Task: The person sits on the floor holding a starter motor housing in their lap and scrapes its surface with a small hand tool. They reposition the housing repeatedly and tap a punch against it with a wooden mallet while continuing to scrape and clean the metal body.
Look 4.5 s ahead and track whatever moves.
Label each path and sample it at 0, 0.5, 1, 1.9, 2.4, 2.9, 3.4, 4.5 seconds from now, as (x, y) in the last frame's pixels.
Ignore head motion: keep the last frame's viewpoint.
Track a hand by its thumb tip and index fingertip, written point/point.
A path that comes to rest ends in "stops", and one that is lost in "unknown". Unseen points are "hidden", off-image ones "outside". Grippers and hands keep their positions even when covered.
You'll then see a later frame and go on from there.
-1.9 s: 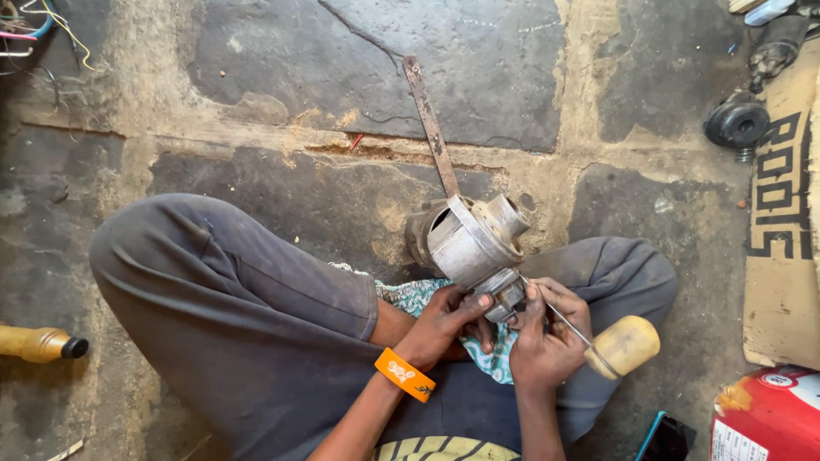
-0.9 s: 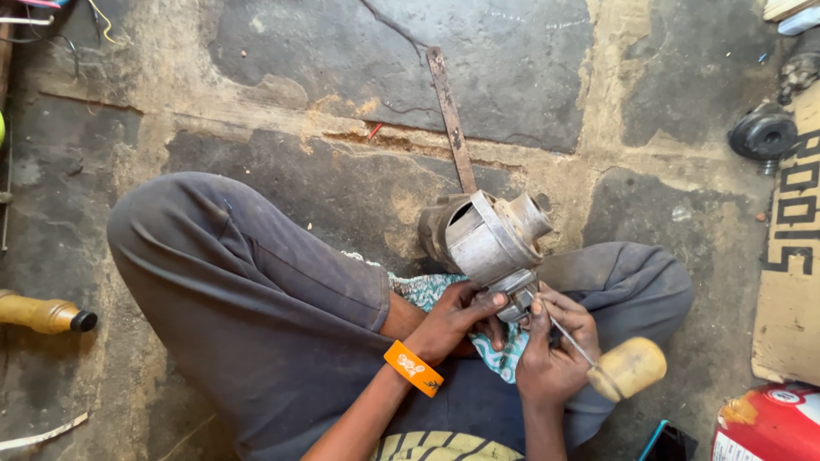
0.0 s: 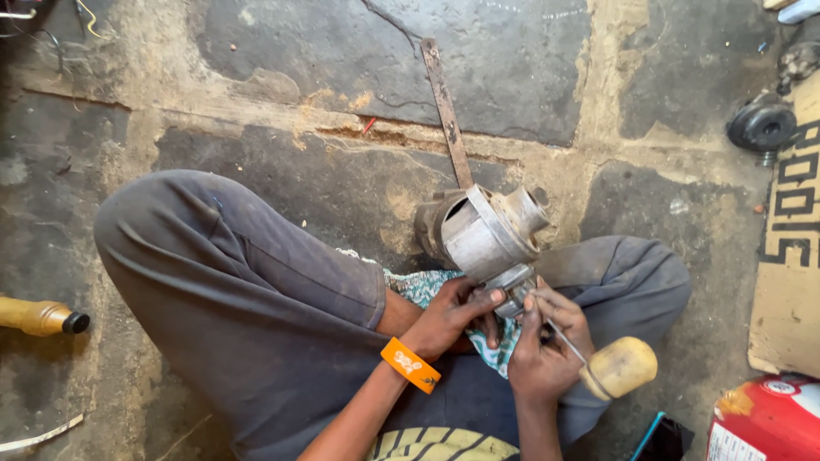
silver starter motor housing: (492, 241) (492, 234) (494, 229) (474, 260) (462, 335) (468, 343) (474, 270) (500, 233)
thin scraper tool with wooden handle: (598, 369) (595, 360) (598, 356) (621, 328) (624, 387) (627, 407) (591, 314) (632, 304)
left hand: (498, 294)/(506, 303) (496, 291)/(501, 300) (496, 288)/(500, 296) (502, 340)/(508, 304) (496, 408)/(502, 342) (498, 399)/(504, 344) (514, 357)/(514, 323) (525, 300)/(531, 286)
right hand: (530, 303)/(539, 300) (530, 295)/(539, 297) (532, 293)/(540, 291) (569, 292)/(572, 294) (549, 367)/(552, 376) (576, 404)/(561, 392) (527, 304)/(529, 302) (553, 293)/(556, 284)

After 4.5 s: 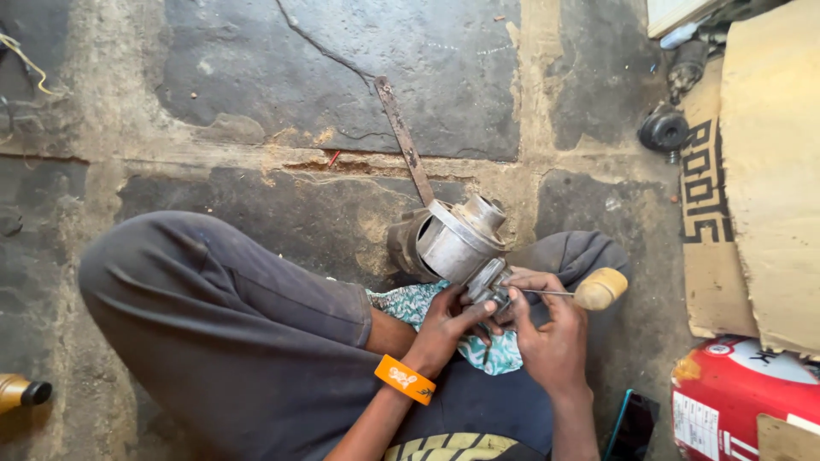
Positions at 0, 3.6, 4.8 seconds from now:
silver starter motor housing: (461, 247) (436, 198) (455, 225)
thin scraper tool with wooden handle: (582, 295) hidden (539, 301)
left hand: (491, 306)/(495, 292) (454, 202)/(454, 225) (461, 247)/(476, 264)

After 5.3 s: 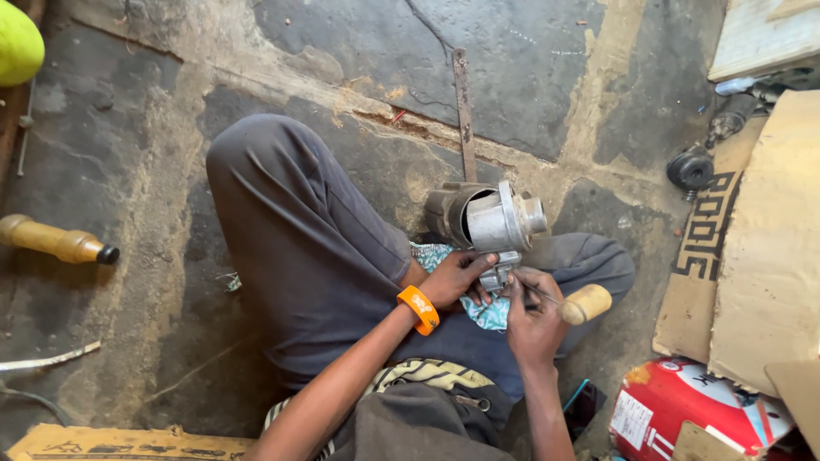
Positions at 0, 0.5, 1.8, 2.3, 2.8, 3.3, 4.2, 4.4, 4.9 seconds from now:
silver starter motor housing: (501, 227) (509, 231) (512, 233) (515, 233) (517, 234) (516, 233) (517, 233) (516, 234) (505, 235)
thin scraper tool with wooden handle: (571, 306) (573, 300) (583, 306) (583, 303) (586, 311) (595, 323) (606, 316) (605, 312) (593, 323)
left hand: (499, 255)/(504, 268) (504, 261)/(509, 268) (505, 265)/(509, 270) (507, 267)/(510, 271) (507, 270)/(511, 273) (507, 268)/(512, 274) (507, 269)/(511, 278) (508, 271)/(514, 287) (498, 269)/(511, 289)
right hand: (512, 277)/(514, 274) (515, 277)/(518, 277) (518, 280)/(522, 279) (517, 280)/(522, 281) (521, 282)/(526, 282) (532, 283)/(537, 278) (537, 284)/(548, 283) (545, 284)/(548, 282) (528, 289)/(528, 285)

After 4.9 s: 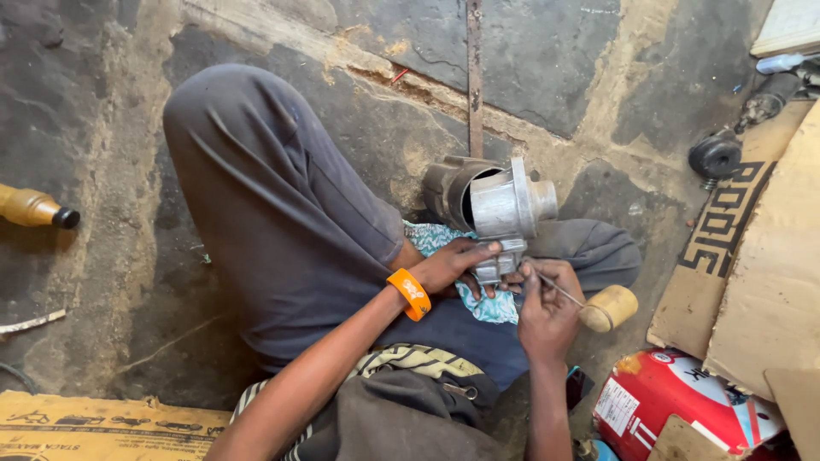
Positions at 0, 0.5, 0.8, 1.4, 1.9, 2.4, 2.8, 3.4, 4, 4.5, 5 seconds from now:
thin scraper tool with wooden handle: (592, 310) (587, 311) (578, 318) (572, 318) (569, 326) (573, 312) (571, 312) (568, 321) (586, 310) (584, 316) (580, 302)
right hand: (526, 269)/(527, 266) (520, 271)/(521, 267) (517, 269)/(519, 270) (514, 269)/(516, 272) (513, 269)/(516, 273) (515, 268)/(515, 273) (513, 268)/(516, 275) (513, 269)/(515, 277) (517, 269)/(517, 274) (519, 271)/(518, 275) (516, 263)/(514, 270)

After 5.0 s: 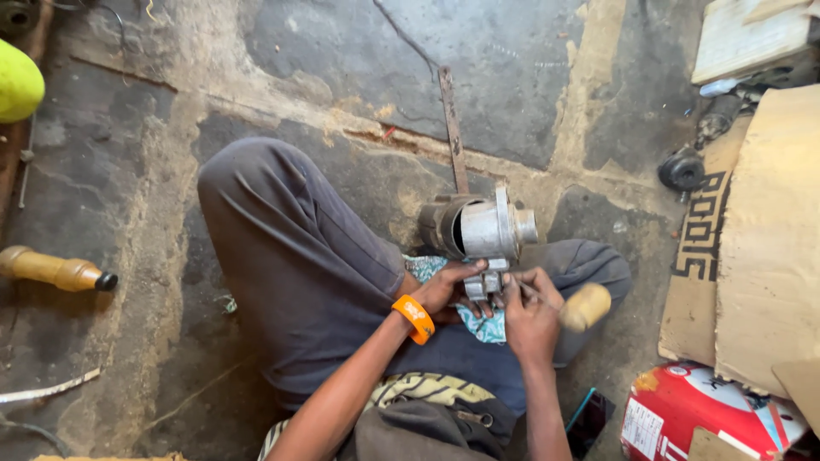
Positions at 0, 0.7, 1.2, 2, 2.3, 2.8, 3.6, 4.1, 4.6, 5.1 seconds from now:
thin scraper tool with wooden handle: (571, 311) (557, 318) (569, 334) (564, 334) (564, 312) (564, 332) (595, 337) (595, 332) (587, 334) (584, 332)
right hand: (508, 282)/(508, 289) (507, 276)/(508, 281) (525, 276)/(525, 279) (507, 291)/(506, 297) (506, 284)/(508, 293) (511, 295)/(513, 304) (527, 301)/(538, 298) (523, 306)/(531, 300) (526, 307)/(531, 298) (520, 303)/(530, 300)

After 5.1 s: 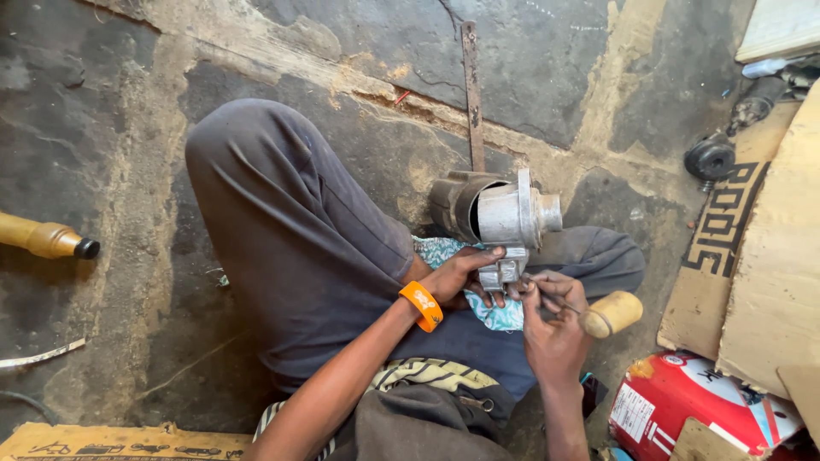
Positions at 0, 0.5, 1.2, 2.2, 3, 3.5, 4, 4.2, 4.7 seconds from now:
thin scraper tool with wooden handle: (593, 319) (587, 319) (586, 317) (594, 344) (514, 340) stops
left hand: (500, 248)/(517, 277) (499, 246)/(517, 272) (499, 245)/(518, 270) (493, 245)/(511, 271) (278, 174)/(207, 108) (254, 156)/(206, 109) (242, 111)/(236, 100) (246, 104)/(200, 81) (439, 254)/(407, 183)
right hand: (530, 286)/(540, 283) (527, 283)/(538, 279) (526, 282)/(536, 278) (530, 322)/(536, 320) (506, 398)/(506, 381) (563, 290)/(621, 304) (587, 259)/(614, 268) (593, 230)/(602, 239) (576, 253)/(623, 247)

